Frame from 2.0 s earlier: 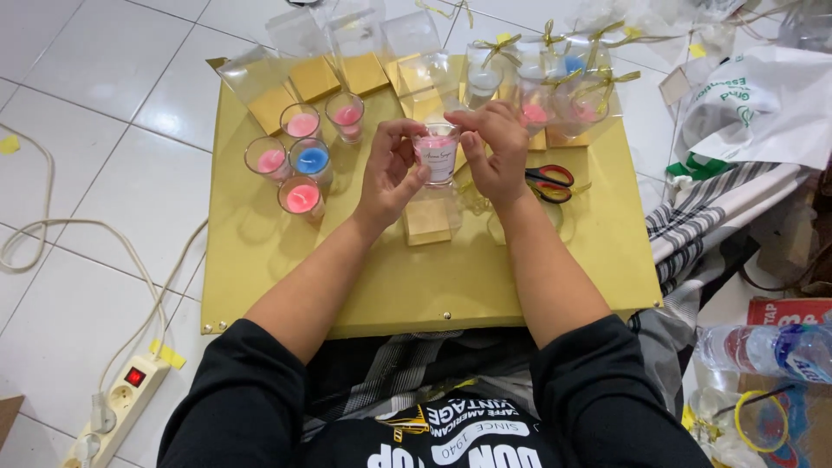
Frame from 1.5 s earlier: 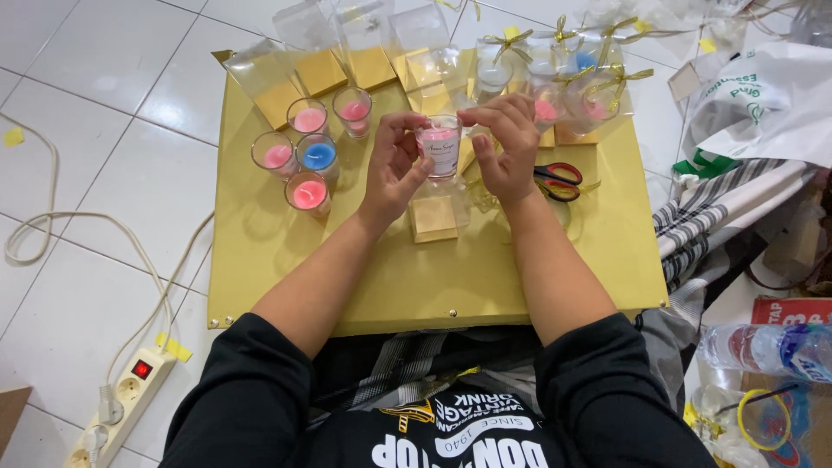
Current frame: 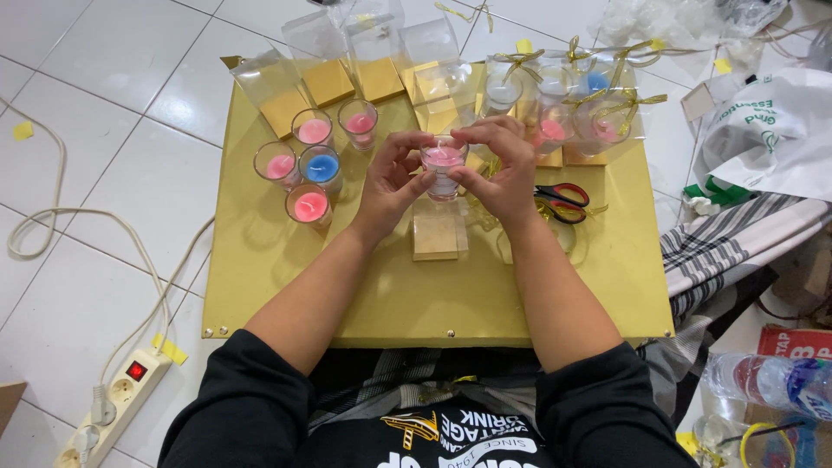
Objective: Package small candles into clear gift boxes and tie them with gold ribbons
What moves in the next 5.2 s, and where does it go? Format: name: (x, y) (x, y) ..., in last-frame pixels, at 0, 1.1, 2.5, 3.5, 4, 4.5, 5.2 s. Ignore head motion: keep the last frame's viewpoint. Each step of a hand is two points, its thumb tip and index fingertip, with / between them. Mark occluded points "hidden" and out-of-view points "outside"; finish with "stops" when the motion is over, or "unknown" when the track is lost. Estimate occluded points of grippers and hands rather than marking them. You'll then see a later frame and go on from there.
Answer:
left hand: (436, 174)/(430, 135) (439, 182)/(437, 144) (441, 171)/(436, 134) (444, 176)/(432, 119) stops
right hand: (446, 174)/(454, 133) (465, 164)/(460, 147) (469, 160)/(457, 137) (447, 184)/(461, 123) (451, 176)/(461, 118) (450, 180)/(460, 120) (454, 167)/(458, 129)

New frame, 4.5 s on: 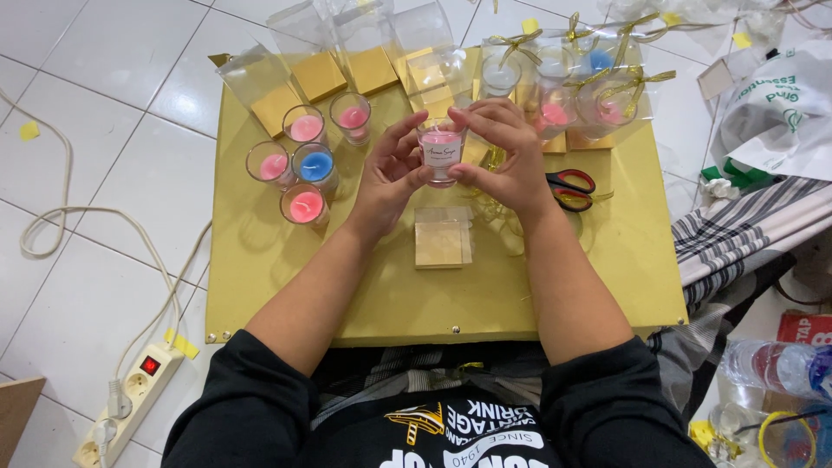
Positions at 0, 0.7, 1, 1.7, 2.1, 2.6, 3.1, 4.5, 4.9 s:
left hand: (435, 172)/(420, 109) (431, 166)/(424, 114) (426, 159)/(423, 120) (428, 157)/(421, 123) (452, 177)/(439, 138) (448, 178)/(445, 146) (441, 168)/(428, 128) (430, 163)/(408, 100) (441, 170)/(423, 102)
right hand: (441, 176)/(449, 112) (445, 162)/(448, 122) (450, 156)/(447, 128) (444, 155)/(441, 131) (441, 165)/(445, 145) (447, 147)/(449, 147) (465, 129)/(455, 112) (437, 165)/(451, 94) (429, 167)/(453, 92)

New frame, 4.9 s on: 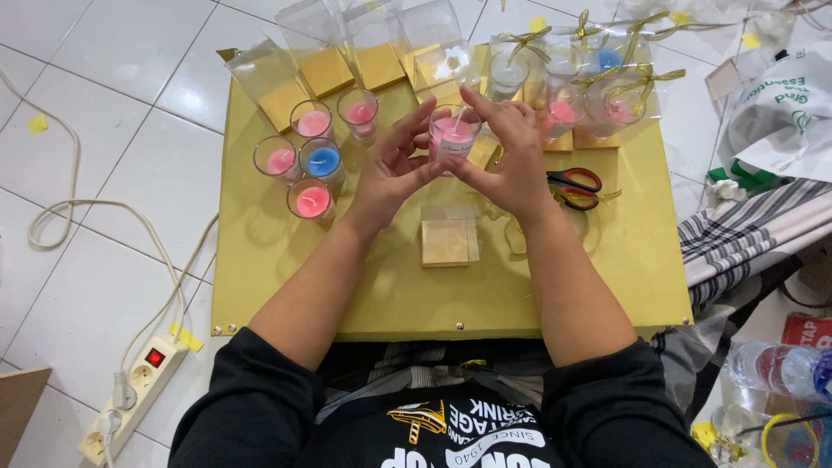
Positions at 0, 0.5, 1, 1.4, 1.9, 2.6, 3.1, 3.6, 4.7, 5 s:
pink candle in labeled glass: (452, 137) (500, 114) (503, 114) (503, 118) (483, 125) (477, 132) (481, 134) (466, 146) (482, 154) (477, 131)
clear gift box with gold base: (447, 237) (447, 237) (435, 223) (421, 181) (429, 177) (432, 181) (438, 182) (440, 191) (439, 189) (433, 179)
left hand: (449, 166)/(431, 97) (414, 214)/(439, 151) (437, 199)/(439, 192) (414, 145)/(404, 133) (420, 152)/(421, 153) (417, 158)/(442, 154) (417, 158)/(430, 161) (415, 158)/(420, 157) (404, 145)/(413, 166) (413, 154)/(414, 163)
right hand: (436, 163)/(461, 88) (492, 133)/(524, 68) (494, 136)/(530, 71) (504, 133)/(536, 73) (486, 140)/(509, 82) (482, 145)/(492, 85) (484, 150)/(496, 77) (466, 172)/(480, 109) (502, 189)/(501, 111) (463, 149)/(499, 93)

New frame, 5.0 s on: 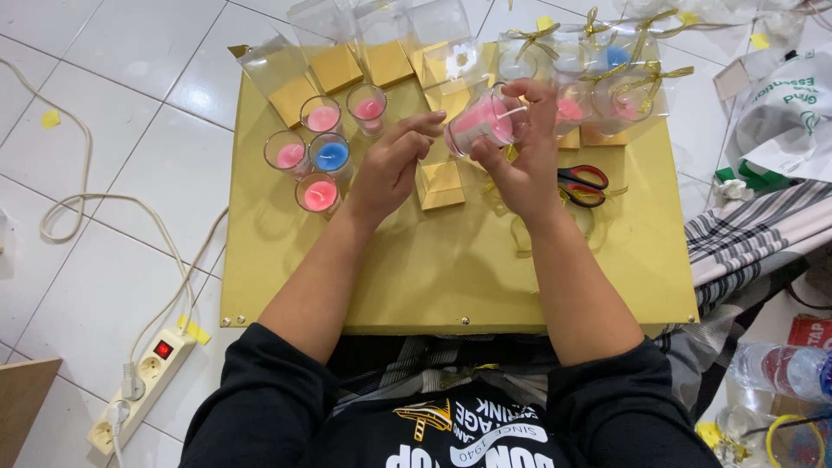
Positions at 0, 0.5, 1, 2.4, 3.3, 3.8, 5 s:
pink candle in labeled glass: (485, 125) (481, 128) (467, 135) (439, 148) (441, 154) (449, 178) (449, 178)
left hand: (420, 149)/(421, 158) (416, 145)/(423, 147) (413, 141)/(421, 151) (421, 172)/(441, 118) (415, 172)/(444, 119) (414, 177)/(445, 121) (423, 182)/(450, 116)
right hand: (471, 144)/(507, 87) (490, 139)/(494, 93) (473, 131)/(474, 107) (442, 170)/(454, 128) (441, 156)/(454, 126) (437, 154)/(472, 165) (479, 162)/(463, 165)

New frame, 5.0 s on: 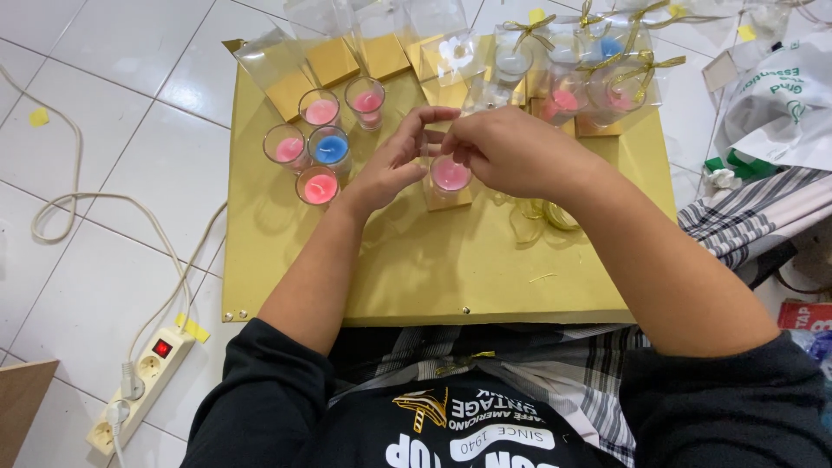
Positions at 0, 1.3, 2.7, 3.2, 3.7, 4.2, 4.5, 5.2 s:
gold ribbon piece: hidden hidden (531, 199) (537, 195) (526, 192) (518, 187) (513, 199) (503, 164)
left hand: (425, 176)/(452, 111) (462, 177)/(453, 149) (518, 220)/(527, 215) (541, 202)/(558, 169) (532, 207)/(551, 162) (536, 212)/(548, 159) (531, 215)/(543, 159) (500, 183)/(513, 160)
right hand: (482, 155)/(466, 159) (506, 157)/(516, 140) (558, 144)/(554, 133) (611, 147)/(561, 124) (660, 139)/(592, 121) (542, 193)/(536, 153) (543, 183)/(545, 178) (555, 169)/(554, 164)

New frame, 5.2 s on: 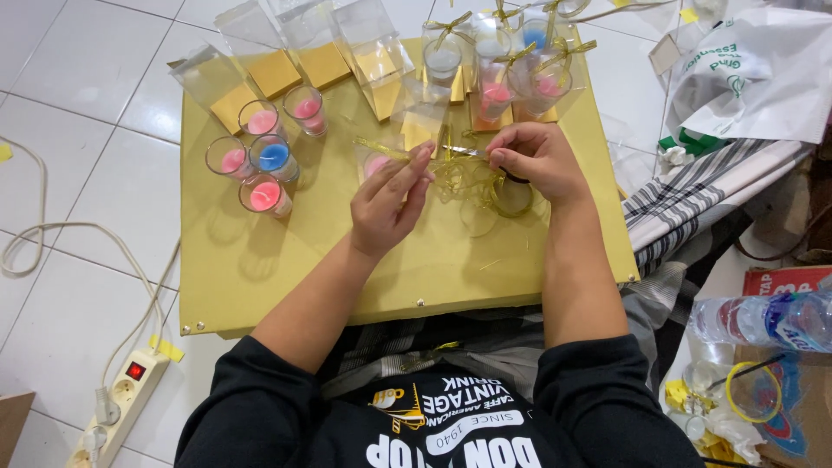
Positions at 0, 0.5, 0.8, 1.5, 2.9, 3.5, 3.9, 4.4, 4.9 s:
gold ribbon piece: (435, 156) (417, 146) (387, 148) (503, 64) (400, 155) (392, 178) (377, 221) (364, 227) (380, 138)
red and black scissors: (484, 156) (484, 156) (484, 156) (484, 156) (484, 156) (484, 156) (484, 156) (495, 162) (513, 154)
left hand: (426, 174)/(430, 150) (345, 137)/(321, 112) (357, 141)/(330, 113) (373, 154)/(359, 145) (376, 154)/(365, 142) (399, 178)/(391, 166) (380, 171)/(378, 176) (385, 169)/(382, 171) (386, 135)/(386, 124)
right hand: (493, 158)/(493, 153) (484, 161)/(489, 151) (473, 165)/(465, 141) (560, 46)/(551, 44) (403, 156)/(412, 156) (403, 176)/(409, 168) (420, 166)/(422, 161) (517, 173)/(513, 152) (534, 163)/(533, 136)

